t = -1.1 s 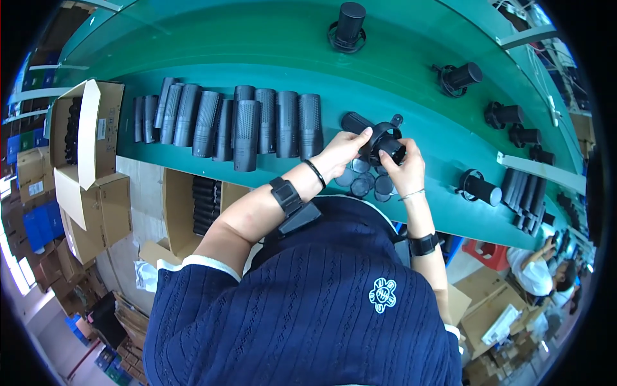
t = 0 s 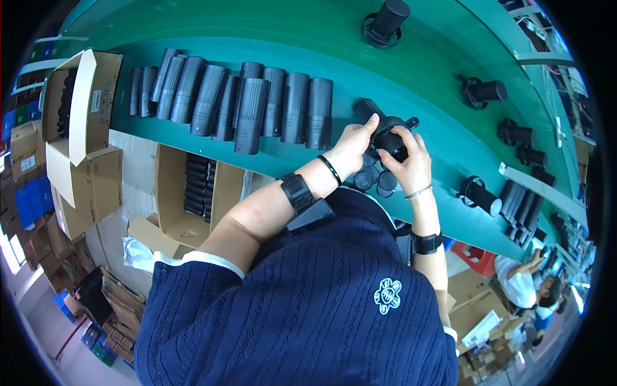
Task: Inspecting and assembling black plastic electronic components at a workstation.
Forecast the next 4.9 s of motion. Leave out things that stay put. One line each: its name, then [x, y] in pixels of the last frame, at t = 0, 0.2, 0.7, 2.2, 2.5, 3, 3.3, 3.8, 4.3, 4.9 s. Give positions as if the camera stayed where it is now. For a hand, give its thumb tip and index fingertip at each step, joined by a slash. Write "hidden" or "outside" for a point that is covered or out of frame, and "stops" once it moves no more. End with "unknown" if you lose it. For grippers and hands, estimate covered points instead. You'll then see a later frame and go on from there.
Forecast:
black cylindrical microphone with ring mount: [384, 130] [381, 130] [374, 129] [389, 132] [398, 130] [392, 122] [394, 119] [400, 107] outside [381, 9]
black cylindrical microphone with ring mount: [480, 196] [480, 196] [480, 196] [480, 196] [480, 196] [480, 196] [480, 196] [480, 196] [480, 196] [422, 157]
left hand: [374, 113]/[383, 131] [375, 114]/[383, 132] [373, 114]/[383, 126] [413, 98]/[386, 114] [400, 96]/[392, 120] [377, 105]/[359, 103] [375, 103]/[384, 110] [369, 88]/[386, 102] [355, 15]/outside [421, 156]/[430, 130]
right hand: [384, 155]/[395, 133] [385, 155]/[395, 131] [384, 157]/[394, 133] [390, 160]/[382, 140] [387, 153]/[404, 133] [393, 157]/[401, 133] [398, 157]/[401, 135] [392, 155]/[382, 140] [460, 194]/[470, 182] [460, 169]/[466, 143]

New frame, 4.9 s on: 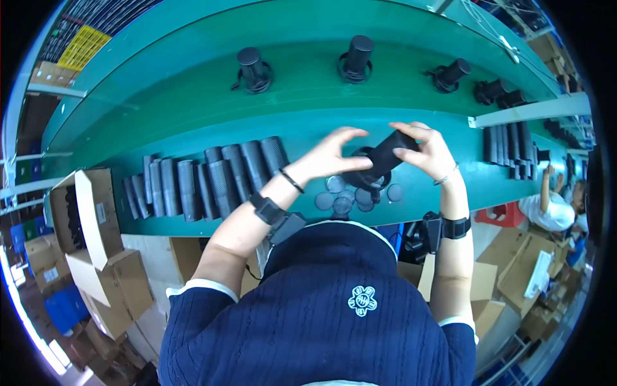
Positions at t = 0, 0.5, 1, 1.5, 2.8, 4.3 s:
black cylindrical microphone with ring mount: [384, 158] [341, 145] [358, 150] [364, 149] [341, 146] [214, 81]
left hand: [364, 162]/[363, 135] [339, 152]/[337, 130] [355, 162]/[346, 138] [358, 164]/[348, 134] [314, 131]/[333, 138] [221, 75]/[199, 78]
right hand: [402, 153]/[396, 126] [378, 174]/[380, 165] [367, 189]/[366, 154] [379, 177]/[360, 161] [367, 161]/[339, 173] [362, 200]/[357, 202]

